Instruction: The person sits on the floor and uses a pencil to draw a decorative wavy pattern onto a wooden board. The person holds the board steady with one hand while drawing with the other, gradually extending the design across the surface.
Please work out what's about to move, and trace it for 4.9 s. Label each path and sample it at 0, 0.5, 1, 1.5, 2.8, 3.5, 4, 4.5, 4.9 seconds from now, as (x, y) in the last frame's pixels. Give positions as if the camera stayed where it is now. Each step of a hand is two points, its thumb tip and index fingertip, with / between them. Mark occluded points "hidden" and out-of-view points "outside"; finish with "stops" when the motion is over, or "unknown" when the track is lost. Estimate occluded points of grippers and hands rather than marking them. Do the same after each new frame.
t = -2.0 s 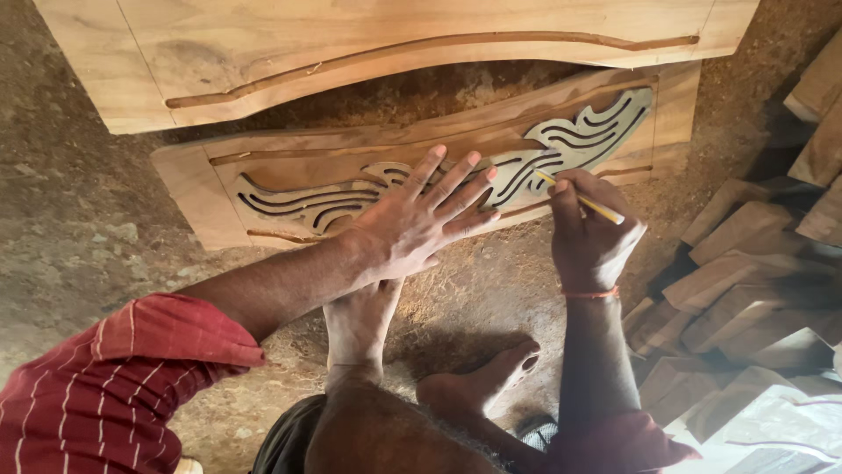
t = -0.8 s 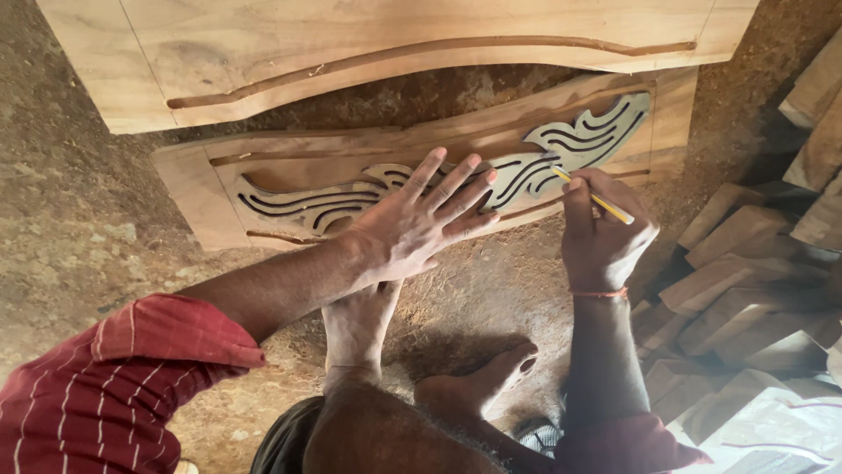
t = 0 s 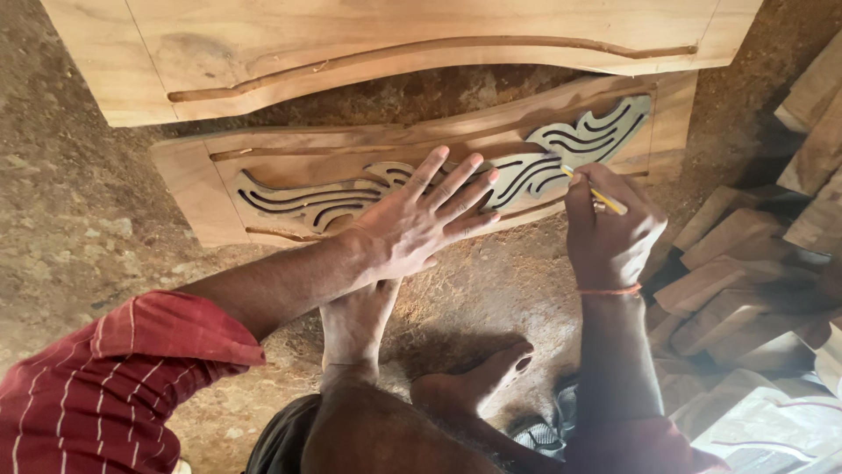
yellow pencil: (596, 194) (597, 185) (596, 183) (584, 190) (548, 213) (546, 218) (541, 224) stops
right hand: (586, 173)/(580, 176) (584, 173)/(585, 168) (582, 165)/(581, 165) (565, 171)/(565, 165) (531, 198)/(531, 196) (529, 208)/(529, 200) (522, 211)/(524, 204) stops

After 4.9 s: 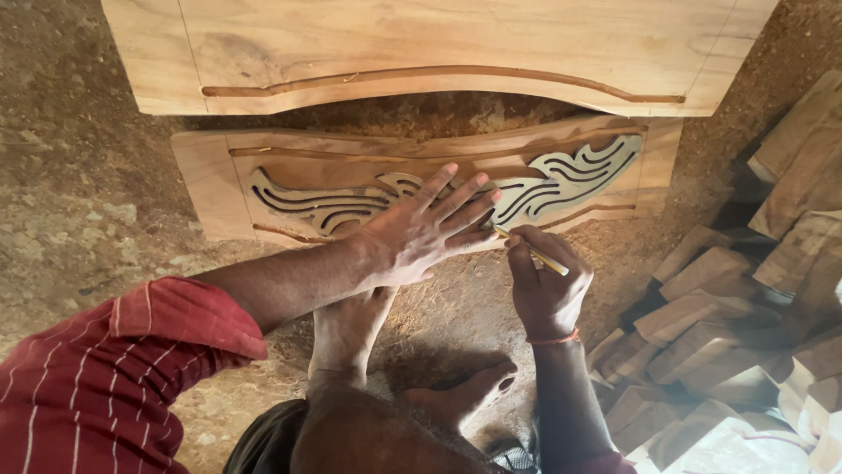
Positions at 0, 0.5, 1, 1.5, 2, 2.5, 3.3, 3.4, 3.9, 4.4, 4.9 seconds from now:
yellow pencil: (533, 252) (534, 251) (559, 252) (554, 253) (596, 251) (582, 250) (568, 238) (568, 238) (561, 239) (527, 223) (519, 223)
left hand: (431, 282)/(492, 234) (430, 284)/(493, 237) (430, 281)/(494, 237) (427, 284)/(490, 234) (425, 278)/(490, 232) (432, 275)/(501, 230) (476, 308)/(503, 234) (479, 304)/(501, 228) (486, 289)/(502, 214) (483, 287)/(495, 215) (484, 283)/(493, 216)
right hand: (516, 236)/(517, 230) (517, 238)/(520, 232) (544, 235)/(544, 228) (542, 237)/(541, 228) (583, 236)/(578, 227) (570, 234)/(567, 225) (552, 222)/(552, 214) (550, 220)/(550, 213) (543, 222)/(544, 214) (511, 210)/(514, 202) (503, 209)/(503, 202)

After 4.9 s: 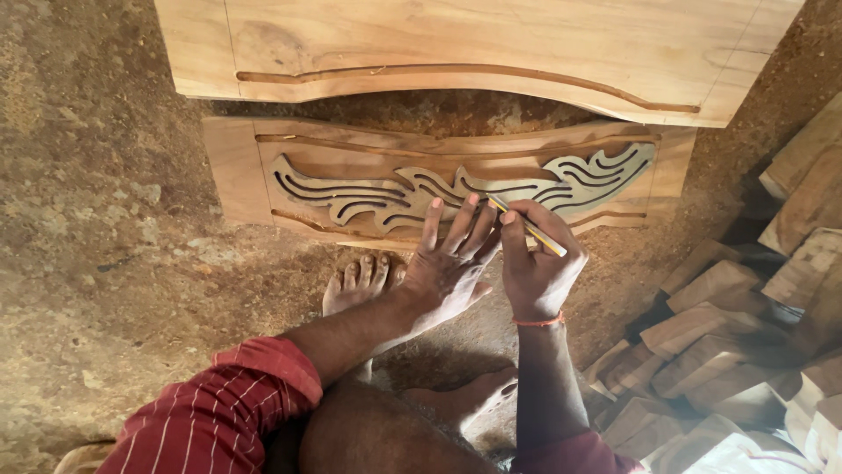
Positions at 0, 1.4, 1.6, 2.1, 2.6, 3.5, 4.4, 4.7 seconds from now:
yellow pencil: (529, 226) (541, 227) (543, 225) (559, 222) (569, 222) (567, 208) (546, 207) (530, 209)
left hand: (490, 288)/(502, 222) (487, 286)/(507, 219) (487, 285)/(505, 219) (488, 286)/(507, 219) (486, 286)/(508, 220) (486, 288)/(510, 223) (491, 288)/(513, 222) (471, 268)/(512, 225)
right hand: (514, 213)/(514, 206) (529, 209)/(528, 204) (532, 208)/(531, 202) (545, 206)/(544, 201) (556, 202)/(556, 196) (555, 193)/(557, 189) (528, 196)/(527, 192) (513, 196)/(516, 192)

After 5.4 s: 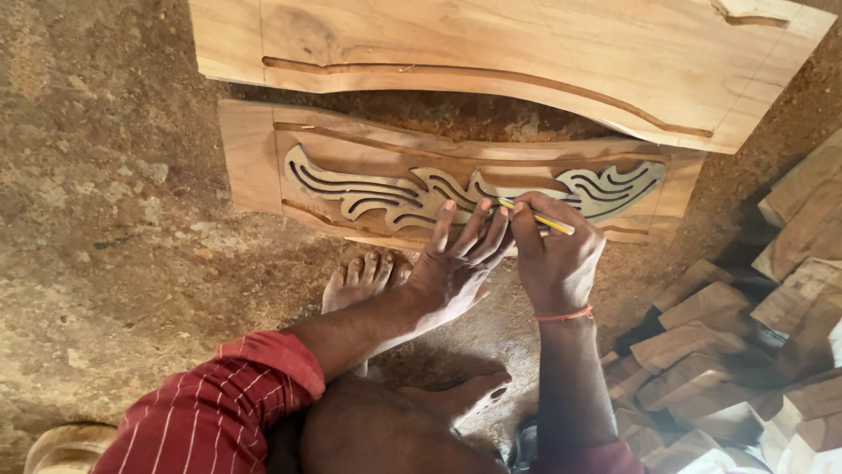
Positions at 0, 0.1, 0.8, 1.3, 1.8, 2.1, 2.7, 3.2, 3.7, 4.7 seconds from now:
yellow pencil: (538, 217) (531, 217) (521, 217) (515, 220) (510, 225) (506, 220) (491, 230) (492, 235) (495, 239) (507, 238)
left hand: (468, 271)/(514, 235) (471, 272)/(514, 238) (476, 280)/(513, 242) (481, 276)/(515, 244) (478, 276)/(511, 246) (481, 277)/(511, 242) (463, 248)/(475, 225) (473, 276)/(493, 241) (477, 269)/(500, 233) (475, 282)/(505, 242)
right hand: (519, 201)/(519, 199) (513, 199)/(513, 197) (507, 201)/(507, 196) (500, 201)/(500, 198) (498, 202)/(495, 200) (495, 202)/(494, 198) (482, 213)/(487, 198) (481, 217)/(488, 205) (485, 224)/(490, 210) (495, 222)/(500, 209)

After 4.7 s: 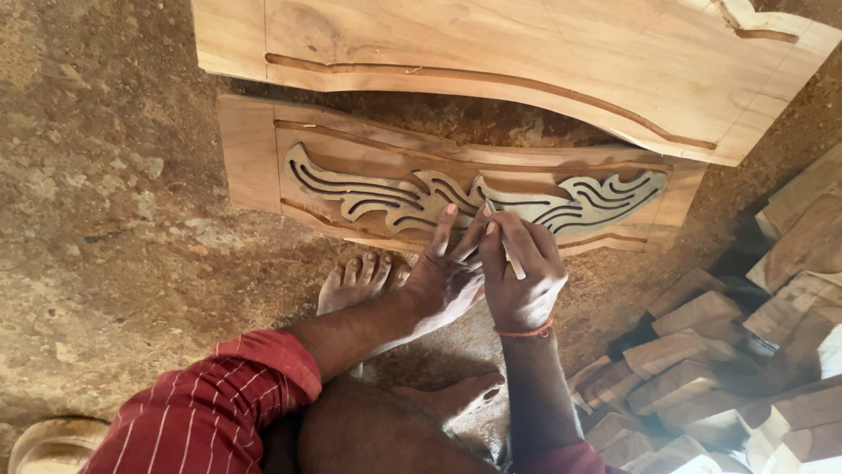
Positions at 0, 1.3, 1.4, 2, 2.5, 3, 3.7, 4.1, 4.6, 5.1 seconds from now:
yellow pencil: (505, 241) (499, 241) (503, 241) (523, 244) (554, 242) (575, 241) (576, 230) (566, 225) (556, 225) (537, 224)
left hand: (471, 282)/(502, 243) (461, 295)/(488, 262) (461, 295)/(493, 261) (471, 288)/(510, 247) (476, 292)/(510, 239) stops
right hand: (494, 224)/(499, 212) (487, 226)/(494, 213) (491, 225)/(497, 213) (512, 222)/(516, 213) (545, 215)/(542, 211) (564, 219)/(558, 213) (566, 211)/(564, 207) (553, 206)/(556, 202) (541, 208)/(543, 204) (525, 211)/(526, 206)

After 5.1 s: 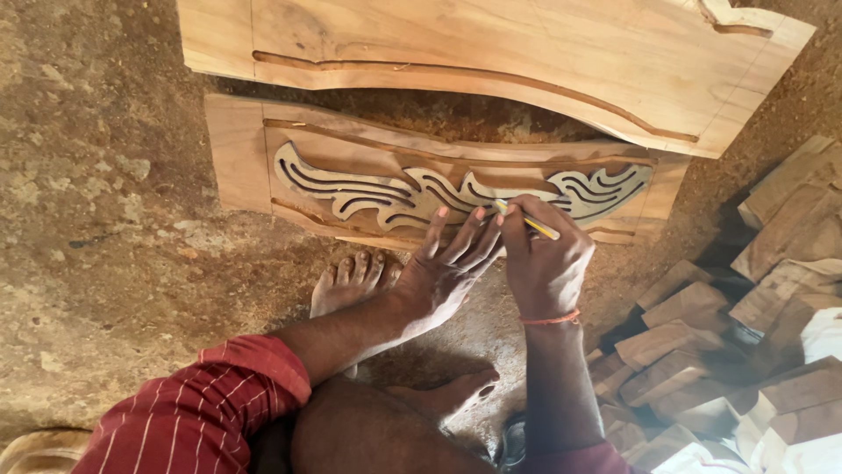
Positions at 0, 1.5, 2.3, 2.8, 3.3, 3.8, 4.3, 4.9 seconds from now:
yellow pencil: (528, 220) (570, 255) (555, 262) (560, 264) (499, 258) (473, 241) (509, 245) (517, 249)
left hand: (473, 283)/(506, 239) (472, 279)/(508, 234) (444, 300)/(472, 227) (399, 208)/(413, 125) (306, 262)/(400, 191) (320, 224)/(409, 194) (357, 229)/(440, 205) (359, 233)/(437, 210)
right hand: (515, 207)/(516, 202) (554, 234)/(549, 229) (542, 244)/(539, 239) (552, 247)/(547, 238) (491, 241)/(490, 236) (464, 224)/(463, 216) (498, 228)/(497, 223) (506, 233)/(504, 224)

